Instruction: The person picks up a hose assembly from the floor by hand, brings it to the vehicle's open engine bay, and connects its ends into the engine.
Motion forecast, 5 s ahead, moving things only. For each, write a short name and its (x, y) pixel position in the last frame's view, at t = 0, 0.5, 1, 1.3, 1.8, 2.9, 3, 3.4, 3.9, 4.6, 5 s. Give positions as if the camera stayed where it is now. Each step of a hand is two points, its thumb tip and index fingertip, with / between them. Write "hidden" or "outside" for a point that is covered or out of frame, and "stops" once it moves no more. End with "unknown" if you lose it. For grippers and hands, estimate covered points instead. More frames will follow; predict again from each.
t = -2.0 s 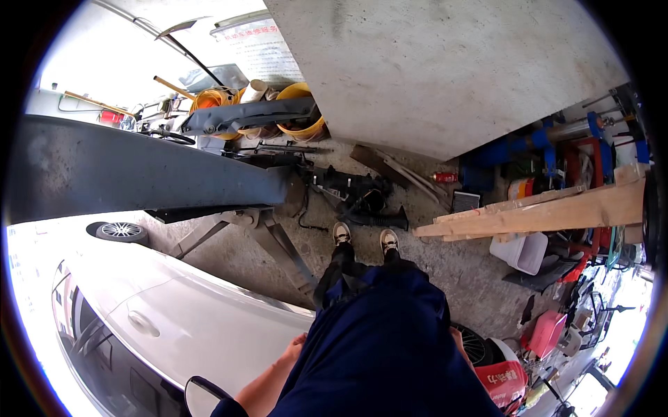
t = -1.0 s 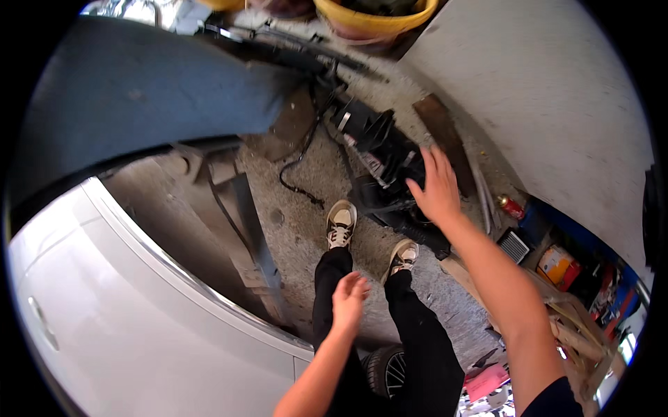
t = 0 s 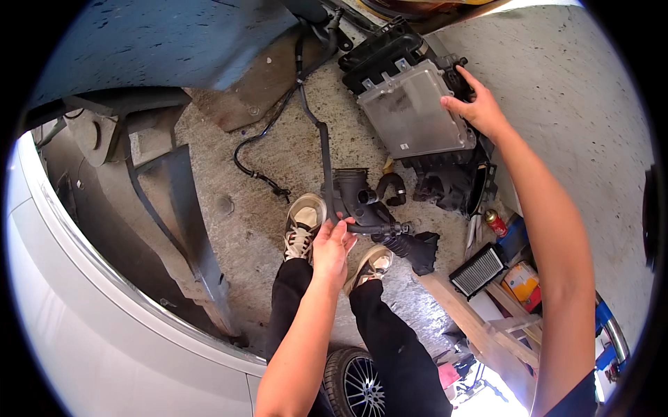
black hose assembly with metal bracket: (280, 111) (280, 111) (280, 111) (280, 111) (289, 92) (283, 109) (278, 114) (333, 100) (306, 98) (295, 94) (307, 101)
thick black rubber hose with elbow and connector: (324, 141) (325, 133) (302, 127) (326, 125) (332, 131) (447, 179) (433, 184) (448, 177) (348, 209) (423, 147) (438, 121)
black air filter housing with silver control module: (420, 117) (431, 110) (429, 113) (429, 113) (429, 113) (429, 113) (429, 113) (429, 113) (448, 114) (471, 104) (471, 104)
left hand: (343, 220)/(342, 214) (346, 210)/(348, 208) (324, 253)/(338, 251) (374, 222)/(384, 232) (294, 97)/(284, 83) (306, 77)/(304, 90) (310, 88)/(307, 102) (354, 64)/(350, 81) (334, 66)/(334, 77) (331, 57)/(327, 67) (342, 61)/(330, 73)
right hand: (442, 101)/(459, 68) (453, 85)/(470, 69) (405, 233)/(397, 216) (399, 235)/(379, 178) (390, 243)/(378, 214) (557, 295)/(544, 287) (542, 301)/(531, 290) (576, 282)/(558, 255) outside (595, 251)/(574, 244) (646, 242)/(623, 238)

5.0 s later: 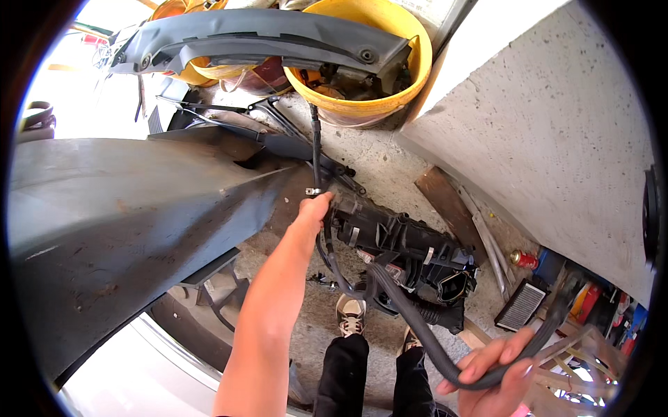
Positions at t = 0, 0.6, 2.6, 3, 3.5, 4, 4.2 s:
black hose assembly with metal bracket: (318, 224) (279, 244) hidden hidden hidden hidden hidden
thick black rubber hose with elbow and connector: (376, 271) (350, 331) hidden hidden hidden hidden hidden
left hand: (330, 193)/(325, 204) (301, 213)/(299, 220) unknown
right hand: (530, 359)/(500, 354) (387, 388)/(385, 385) unknown

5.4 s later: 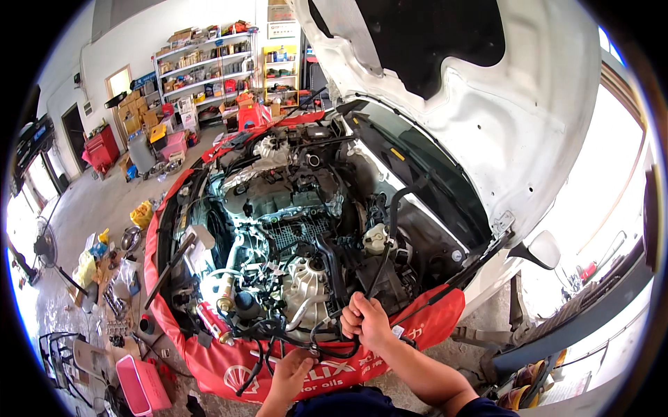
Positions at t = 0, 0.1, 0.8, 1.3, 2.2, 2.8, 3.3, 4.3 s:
black hose assembly with metal bracket: (355, 334) (369, 314) (377, 314) (338, 327) (307, 286) (320, 257) (315, 213) (313, 215)
left hand: (310, 360)/(313, 355) (319, 363)/(323, 357) (244, 271)/(252, 248) (295, 320)/(306, 313) (241, 298)/(249, 303) (257, 270)/(260, 270) (275, 227)/(276, 224) (285, 220)/(283, 220)
right hand: (361, 291)/(362, 312) (361, 291)/(370, 311) (389, 339)/(402, 341) (380, 344)/(381, 336) (382, 298)/(378, 283) (379, 258)/(376, 262) (361, 219)/(360, 220) (348, 222)/(346, 221)

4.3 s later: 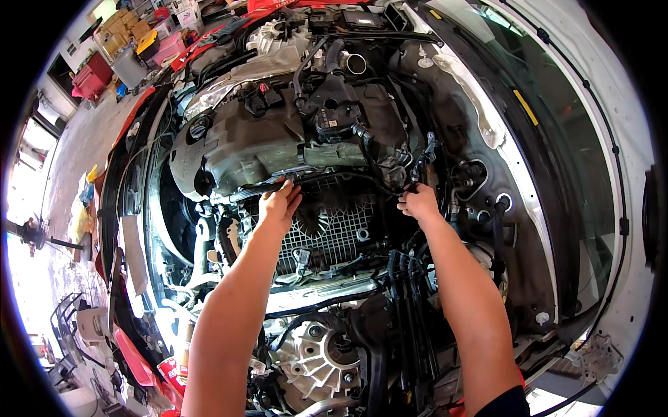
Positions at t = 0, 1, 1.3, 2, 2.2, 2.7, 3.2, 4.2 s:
black hose assembly with metal bracket: (344, 174) (348, 174) (337, 180) (356, 182) (356, 185) (353, 180) stops
left hand: (288, 182)/(284, 179) (293, 187)/(287, 180) (292, 189)/(285, 182) (304, 188)/(288, 171) (305, 186)/(291, 171) (306, 182)/(293, 191) stops
right hand: (405, 194)/(403, 190) (415, 184)/(415, 175) (413, 180)/(416, 185) (431, 159)/(435, 170) (430, 162)/(435, 173) (423, 168)/(428, 173) (417, 174)/(423, 175) (419, 175)/(426, 170)

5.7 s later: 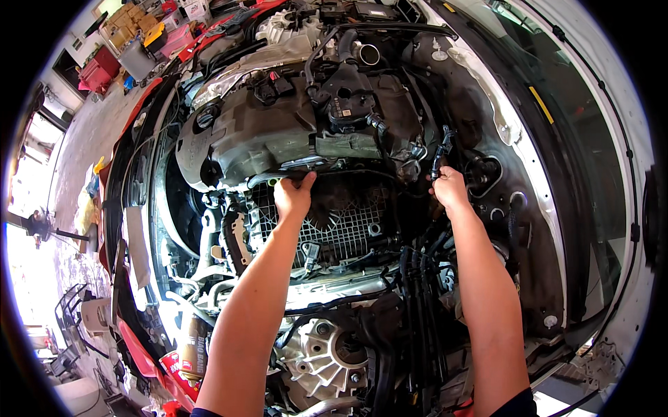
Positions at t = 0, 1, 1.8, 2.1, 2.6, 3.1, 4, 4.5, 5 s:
black hose assembly with metal bracket: (360, 172) (287, 163) (315, 163) (343, 117) (308, 165) (319, 191) (302, 191) (312, 202) (322, 205)
left hand: (314, 174)/(304, 181) (203, 182)/(193, 171) (294, 132)/(291, 115) (352, 122)/(354, 102) (316, 214)/(308, 209) (324, 280)/(345, 269) (368, 192)/(356, 167) (338, 221)/(329, 217) (336, 206)/(348, 201)
right hand: (437, 181)/(431, 174) (395, 191)/(400, 182) (396, 205)/(395, 201) (391, 203)/(393, 200) (385, 204)/(395, 188) (383, 199)/(394, 188) (383, 195)/(388, 191) (388, 195)/(391, 191) (393, 195)/(394, 190)

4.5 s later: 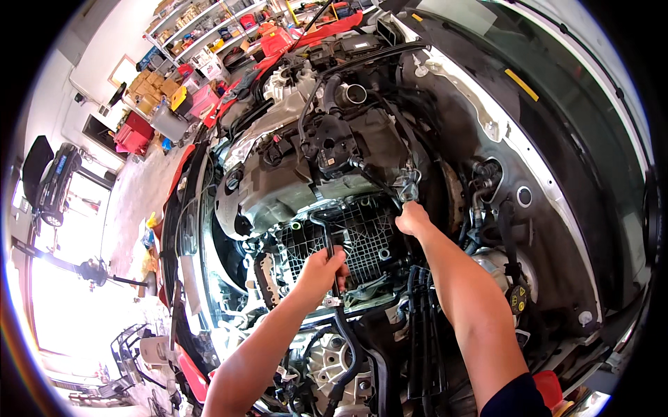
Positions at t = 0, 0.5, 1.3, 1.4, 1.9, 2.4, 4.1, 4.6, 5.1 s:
black hose assembly with metal bracket: (328, 238) (336, 239) (329, 246) (326, 248) (343, 250) (322, 255) (342, 216) (308, 218) (312, 228)
left hand: (341, 251)/(338, 249) (336, 239)/(344, 234) (340, 231)/(333, 237) (338, 230)/(329, 235) (352, 234)/(343, 238) (313, 250)/(331, 256) (295, 221)/(307, 225) (300, 222)/(313, 219) (305, 222)/(310, 224)
right hand: (401, 220)/(406, 214) (407, 218)/(409, 213) (409, 219)/(406, 220) (408, 219)/(404, 221) (407, 215)/(402, 219) (397, 221)/(400, 211) (399, 201)/(413, 183) (375, 199)/(387, 180) (388, 200)/(396, 192)

